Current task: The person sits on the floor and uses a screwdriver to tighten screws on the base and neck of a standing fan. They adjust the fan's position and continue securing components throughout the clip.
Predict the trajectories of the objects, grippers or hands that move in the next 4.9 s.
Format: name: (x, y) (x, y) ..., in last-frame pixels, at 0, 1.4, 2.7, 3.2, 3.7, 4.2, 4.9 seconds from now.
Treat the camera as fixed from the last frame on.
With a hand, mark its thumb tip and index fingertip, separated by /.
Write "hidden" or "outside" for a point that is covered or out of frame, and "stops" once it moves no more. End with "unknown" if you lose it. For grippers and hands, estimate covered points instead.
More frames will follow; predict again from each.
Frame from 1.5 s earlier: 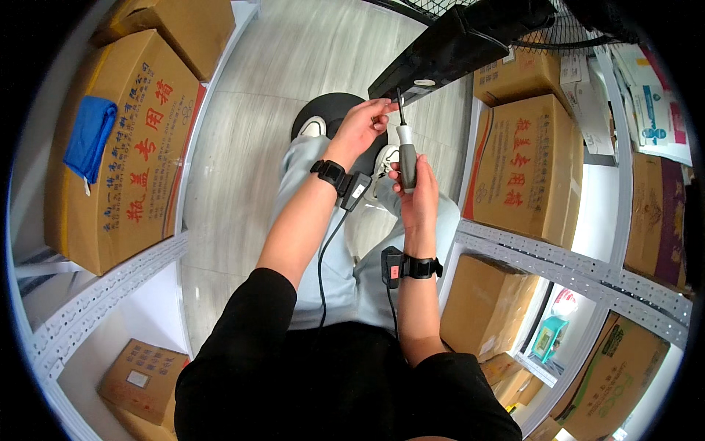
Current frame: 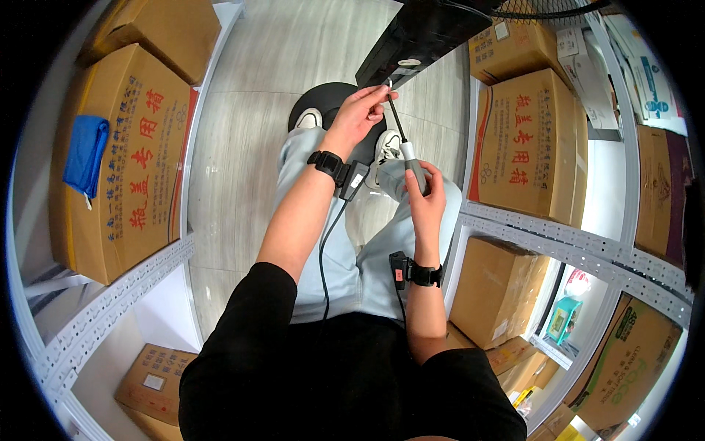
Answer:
screwdriver with grey and white handle: (408, 149) (429, 149) (431, 123) (429, 122) stops
left hand: (383, 89)/(389, 91) (413, 84)/(420, 93) (417, 86)/(429, 86) (418, 91)/(427, 92) (414, 87)/(426, 89) (403, 107)/(411, 102) (394, 100)/(402, 97)
right hand: (409, 174)/(417, 165) (425, 172)/(441, 164) (435, 142)/(442, 135) (430, 144)/(441, 137) (428, 142)/(436, 137) (443, 138)/(431, 137) (441, 134)/(425, 133)

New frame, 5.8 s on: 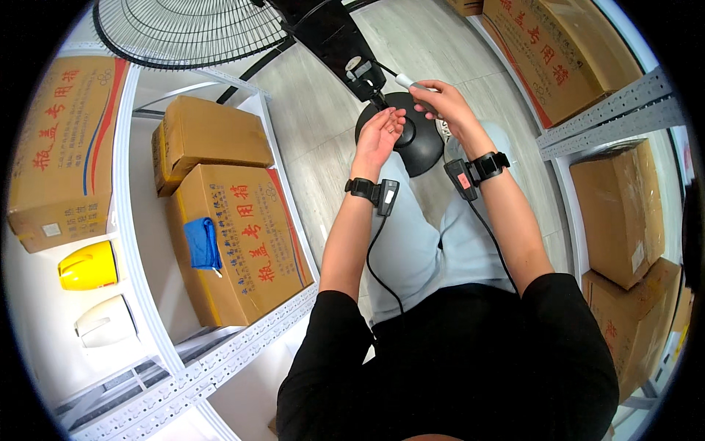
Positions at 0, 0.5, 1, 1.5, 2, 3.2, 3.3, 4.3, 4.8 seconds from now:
screwdriver with grey and white handle: (407, 83) (421, 118) (415, 145) (416, 145) (408, 133) (370, 86) stops
left hand: (385, 110)/(393, 110) (374, 107)/(378, 103) (367, 111)/(373, 109) (369, 111)/(373, 109) (356, 94)/(362, 94) (340, 65)/(349, 61) (341, 65)/(350, 60) (343, 65)/(350, 65) (345, 63)/(352, 67)
right hand: (412, 89)/(415, 87) (428, 131)/(429, 123) (422, 159)/(424, 150) (424, 159)/(427, 150) (418, 151)/(425, 135) (380, 88)/(379, 95) (380, 86)/(378, 93) (379, 95)/(383, 93) (376, 106)/(388, 86)

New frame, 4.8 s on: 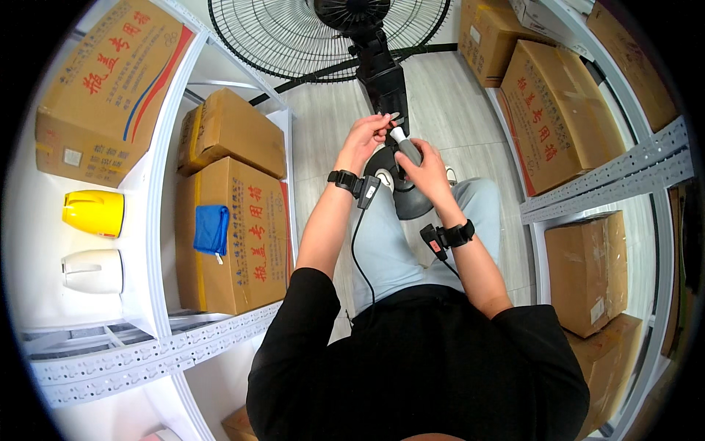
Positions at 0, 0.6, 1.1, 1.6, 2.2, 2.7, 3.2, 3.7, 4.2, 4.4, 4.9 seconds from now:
screwdriver with grey and white handle: (400, 137) (401, 137) (400, 137) (402, 137) (410, 151) (420, 153) (432, 149) (432, 133) (426, 124) stops
left hand: (387, 115)/(390, 119) (385, 119)/(391, 114) (369, 127)/(373, 122) (366, 117)/(370, 121) (367, 115)/(376, 117) (380, 112)/(389, 115) (395, 107)/(403, 113) (398, 100)/(405, 99) (404, 100)/(409, 101) (407, 100)/(410, 101) (411, 102)/(415, 104)
right hand: (403, 154)/(413, 141) (407, 149)/(417, 140) (401, 152)/(410, 136) (403, 151)/(412, 137) (418, 169)/(424, 152) (427, 171)/(434, 155) (437, 167)/(445, 152) (436, 149)/(444, 136) (431, 136)/(438, 125) (433, 134)/(438, 128) (433, 137)/(435, 134)

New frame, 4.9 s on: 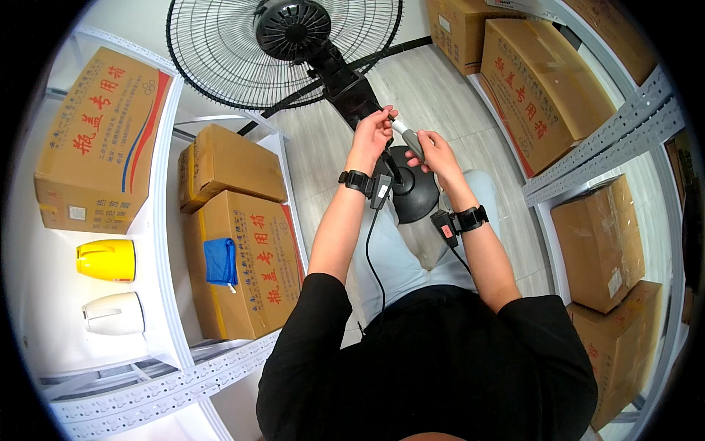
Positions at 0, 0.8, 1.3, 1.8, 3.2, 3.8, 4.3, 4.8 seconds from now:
screwdriver with grey and white handle: (402, 130) (403, 128) (403, 127) (400, 129) (399, 129) (403, 126) (405, 130) (408, 154)
left hand: (384, 108)/(389, 109) (384, 109)/(388, 110) (383, 109)/(384, 112) (383, 110)/(386, 110) (354, 153)/(359, 149) (359, 135)/(360, 129) (354, 123)/(361, 124) (360, 120)/(367, 123)
right hand: (411, 139)/(414, 135) (416, 135)/(418, 131) (413, 137)/(420, 128) (408, 141)/(420, 126) (408, 137)/(415, 131) (407, 138)/(418, 128) (412, 141)/(413, 140) (419, 167)/(422, 160)

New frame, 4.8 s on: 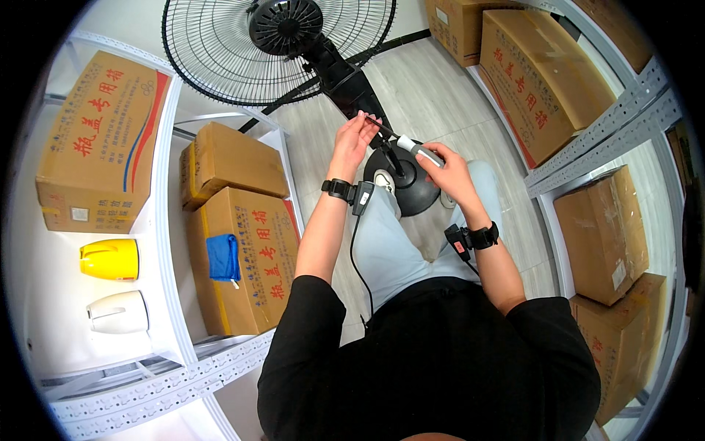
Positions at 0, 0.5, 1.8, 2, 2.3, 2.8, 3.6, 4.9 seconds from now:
screwdriver with grey and white handle: (408, 144) (408, 144) (376, 112) (371, 111) stops
left hand: (359, 112)/(367, 116) (360, 110)/(366, 115) (356, 79)/(325, 71) (357, 80)/(325, 71) stops
right hand: (418, 158)/(422, 150) (423, 162)/(426, 146) (388, 131)/(397, 117) (382, 128)/(392, 114) (374, 126)/(384, 116) (375, 124)/(382, 116) (375, 126)/(390, 111) (379, 128)/(395, 107)

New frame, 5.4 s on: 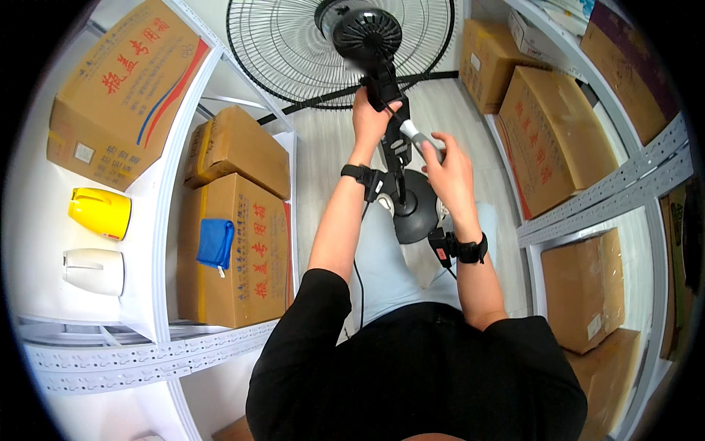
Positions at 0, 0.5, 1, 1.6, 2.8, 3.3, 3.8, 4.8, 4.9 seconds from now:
screwdriver with grey and white handle: (411, 131) (412, 129) (408, 130) (418, 138) (404, 141) (418, 114) (418, 111) stops
black standing fan: (389, 105) (386, 104) (386, 104) (389, 110) (350, 139) (360, 125) stops
left hand: (396, 104)/(372, 90) (398, 104)/(371, 85) (398, 105)/(370, 85) (401, 107)/(374, 94) (365, 133)/(331, 122) (373, 118)/(347, 104) stops
right hand: (421, 145)/(433, 135) (423, 148)/(435, 134) (425, 142)/(435, 132) (427, 159)/(439, 140) (431, 154)/(432, 133) (443, 118)/(442, 107) (439, 111)/(442, 100) stops

